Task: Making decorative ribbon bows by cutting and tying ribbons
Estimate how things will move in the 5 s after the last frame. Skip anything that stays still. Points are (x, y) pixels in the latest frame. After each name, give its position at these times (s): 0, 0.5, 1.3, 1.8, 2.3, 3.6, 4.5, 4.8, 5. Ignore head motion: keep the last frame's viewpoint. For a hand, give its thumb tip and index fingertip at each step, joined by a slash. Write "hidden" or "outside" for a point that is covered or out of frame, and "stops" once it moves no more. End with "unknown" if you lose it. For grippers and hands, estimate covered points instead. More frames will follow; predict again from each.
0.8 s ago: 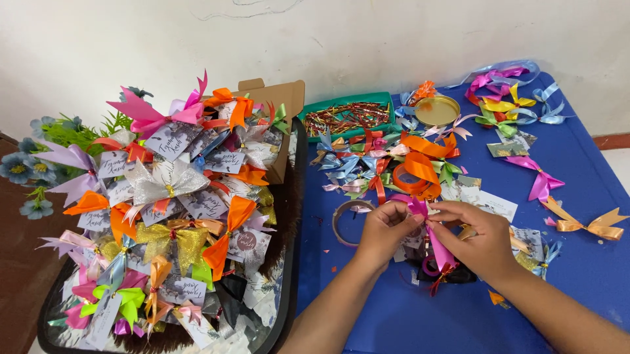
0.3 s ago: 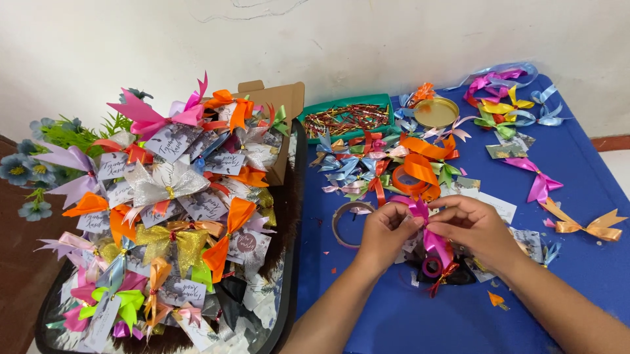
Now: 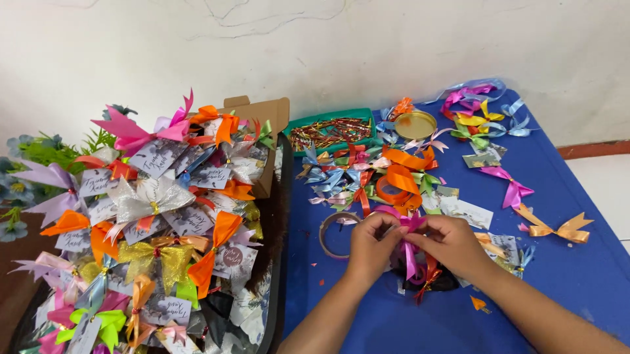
magenta satin ribbon bow with gold twist tie: (408, 231) (417, 227) (408, 221) (408, 226) (409, 228) (406, 233) (402, 220) (408, 212) (406, 214)
left hand: (409, 230)/(402, 228) (414, 229)/(408, 217) (399, 227)/(400, 210) (405, 226)/(403, 215) (407, 234)/(404, 217) (405, 237)/(403, 217) (395, 222)/(376, 200) (401, 228)/(385, 205) (398, 228)/(387, 209)
right hand: (407, 236)/(407, 232) (417, 230)/(411, 225) (419, 228)/(417, 216) (417, 229)/(412, 224) (418, 228)/(415, 219) (413, 229)/(414, 231) (416, 233)/(411, 213) (422, 222)/(420, 203) (419, 225)/(415, 201)

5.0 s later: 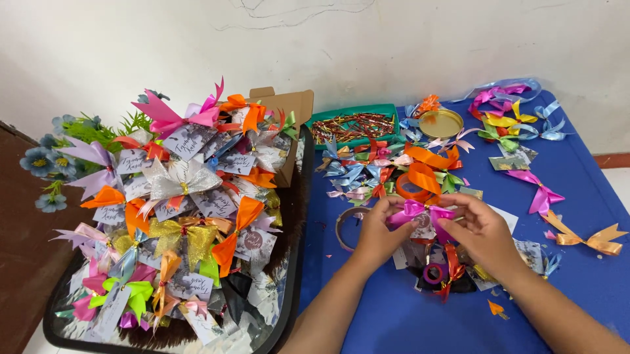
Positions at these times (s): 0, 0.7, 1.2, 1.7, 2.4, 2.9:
magenta satin ribbon bow with gold twist tie: (426, 210) (424, 222) stops
left hand: (417, 224)/(408, 205) (421, 220)/(422, 224) (424, 224)/(422, 224) (428, 226)/(427, 225) (423, 225)/(420, 228) (418, 218)/(413, 228)
right hand: (440, 222)/(437, 198) (432, 231)/(431, 216) (434, 226)/(428, 216) (433, 226)/(429, 217) (431, 227)/(425, 220) (429, 233)/(425, 218)

